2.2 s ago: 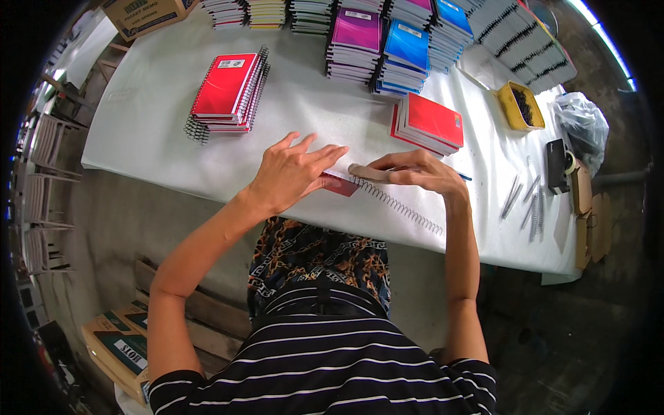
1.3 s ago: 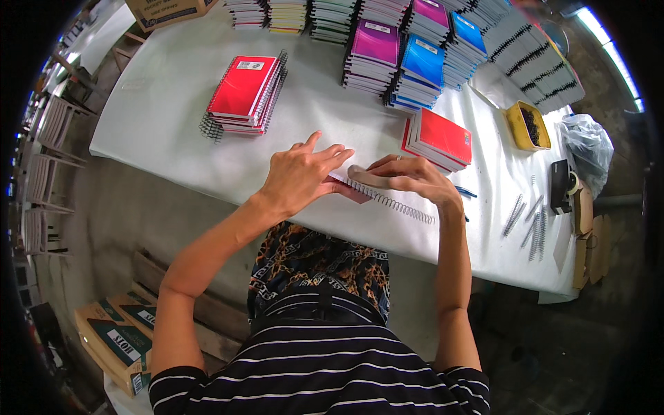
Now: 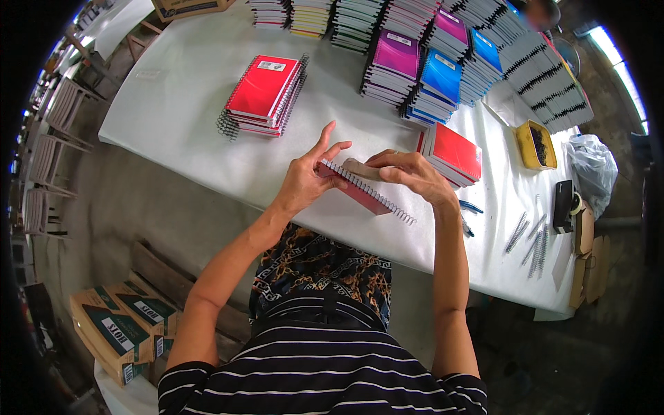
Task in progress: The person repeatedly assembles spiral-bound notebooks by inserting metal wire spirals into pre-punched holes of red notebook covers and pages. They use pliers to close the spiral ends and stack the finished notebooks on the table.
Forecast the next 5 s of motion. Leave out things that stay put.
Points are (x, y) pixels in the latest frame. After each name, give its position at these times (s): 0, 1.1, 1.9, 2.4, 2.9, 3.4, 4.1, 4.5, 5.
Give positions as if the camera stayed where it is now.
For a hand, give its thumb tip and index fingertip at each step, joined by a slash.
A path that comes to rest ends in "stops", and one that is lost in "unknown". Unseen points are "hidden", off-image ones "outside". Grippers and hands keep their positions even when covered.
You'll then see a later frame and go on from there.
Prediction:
red notebook: (356, 192) (379, 178) (363, 145) (266, 83) stops
red notebook: (456, 153) (456, 153) (456, 153) (456, 153) (464, 152) (484, 169) (379, 191) (390, 197) (380, 203)
brown rubber pad: (366, 170) (387, 191) (387, 191) (387, 191) (384, 181) (373, 141) stops
blue-handled pliers: (466, 213) (457, 208) (403, 210) (479, 220) stops
metal wire spiral: (368, 191) (388, 185) (378, 151) (291, 89) stops
metal wire spiral: (519, 236) (519, 236) (519, 236) (519, 236) (519, 236) (519, 236) (519, 236) (519, 236) (523, 217)
left hand: (351, 185)/(330, 121) (367, 206)/(385, 172) (355, 166)/(377, 134) (277, 133)/(283, 81) (372, 218)/(397, 207) (432, 170)/(430, 102) (366, 206)/(340, 131) (392, 208)/(410, 174) (384, 216)/(404, 189)
right hand: (388, 173)/(374, 169) (447, 216)/(457, 202) (395, 210)/(393, 198) (490, 177)/(493, 174) (475, 154)/(480, 164) (475, 151)/(477, 137) (374, 201)/(389, 193) (386, 207)/(397, 192) (520, 215)/(522, 215)

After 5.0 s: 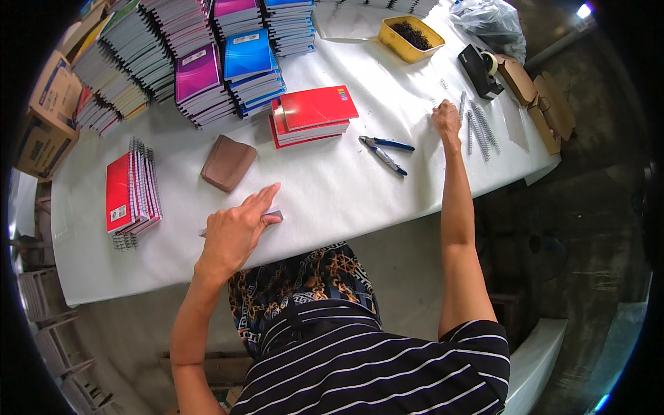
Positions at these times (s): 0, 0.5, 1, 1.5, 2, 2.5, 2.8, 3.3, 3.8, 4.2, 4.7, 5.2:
red notebook: (249, 222) (245, 221) (240, 222) (239, 226) (241, 240) (241, 230) (244, 233) (242, 231) (234, 225) (235, 217) (245, 217) (224, 218)
brown rubber pad: (228, 163) (228, 163) (228, 163) (228, 163) (225, 164) (297, 176) (290, 201) (289, 204) (257, 200) (252, 196) (236, 197) (263, 162)
metal wire spiral: (440, 109) (302, 188) (304, 197) (315, 197) (304, 228) (295, 202) (303, 220) (302, 223) (290, 210) (272, 207) (260, 207) (244, 197)
left hand: (277, 220)/(276, 184) (273, 213)/(278, 177) (277, 212)/(275, 175) (284, 214)/(283, 178) (272, 233)/(267, 188) (272, 223)/(257, 171) (268, 230)/(256, 180) (268, 227)/(254, 179) (251, 216)/(227, 168) (242, 211)/(199, 171) (237, 210)/(212, 174) (211, 212)/(211, 184)
right hand: (436, 109)/(439, 107) (297, 196)/(286, 184) (299, 203)/(289, 194) (295, 202)/(288, 197) (234, 188)/(227, 158) (317, 172)/(310, 169) (317, 198)/(295, 200) (330, 194)/(289, 200) (285, 192)/(270, 195) (279, 186)/(262, 191) (262, 194)/(253, 191) (281, 166)/(274, 151)

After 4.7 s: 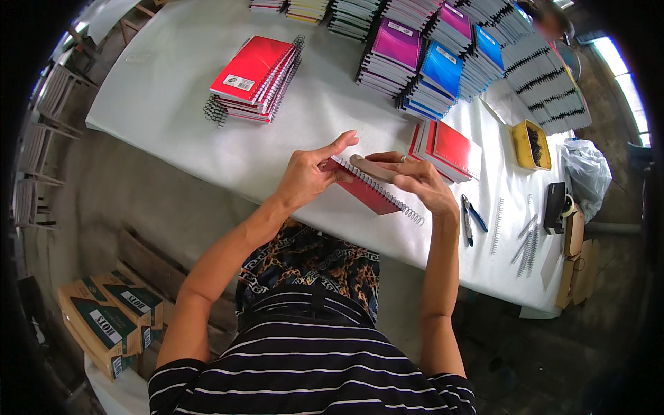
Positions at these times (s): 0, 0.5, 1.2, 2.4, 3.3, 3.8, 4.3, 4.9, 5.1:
red notebook: (363, 188) (357, 177) (356, 165) (294, 42) (256, 75) (250, 63) stops
red notebook: (456, 149) (456, 149) (456, 149) (456, 149) (459, 154) (455, 167) (370, 187) (343, 188) (344, 189)
brown rubber pad: (378, 169) (409, 160) (396, 172) stops
blue-handled pliers: (471, 217) (471, 217) (431, 225) (470, 211) stops
metal wire spiral: (379, 190) (373, 172) (372, 170) (288, 26) (241, 52) (226, 61) stops
left hand: (345, 174)/(353, 130) (341, 160)/(351, 136) (359, 194)/(367, 163) (226, 46)/(270, 1) (307, 54)/(323, 17) (422, 166)/(430, 116) (331, 177)/(323, 115) (375, 202)/(400, 169) (378, 212)/(401, 171)
right hand: (399, 185)/(375, 172) (415, 173)/(408, 156) (416, 221)/(424, 201) (403, 160)/(437, 111) (470, 153)/(486, 162) (463, 158)/(470, 145) (385, 196)/(394, 188) (497, 203)/(504, 199) (500, 210)/(502, 209)

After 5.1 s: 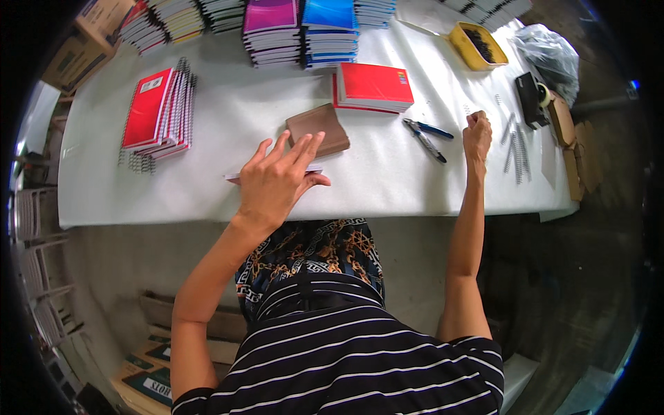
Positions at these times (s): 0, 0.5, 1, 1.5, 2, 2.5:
brown rubber pad: (319, 130) (319, 130) (319, 130) (319, 130) (315, 130) (315, 156)
metal wire spiral: (470, 122) (339, 192) (336, 151) (332, 158) (336, 178) (323, 180)
left hand: (322, 179)/(323, 129) (305, 170)/(317, 123) (299, 169)/(313, 122) (300, 171)/(314, 121) (308, 198)/(321, 147) (281, 176)/(287, 126)
right hand: (466, 120)/(469, 118) (338, 195)/(323, 156) (335, 160)/(328, 143) (333, 166)/(328, 153) (346, 132)/(346, 124) (338, 158)/(314, 148)

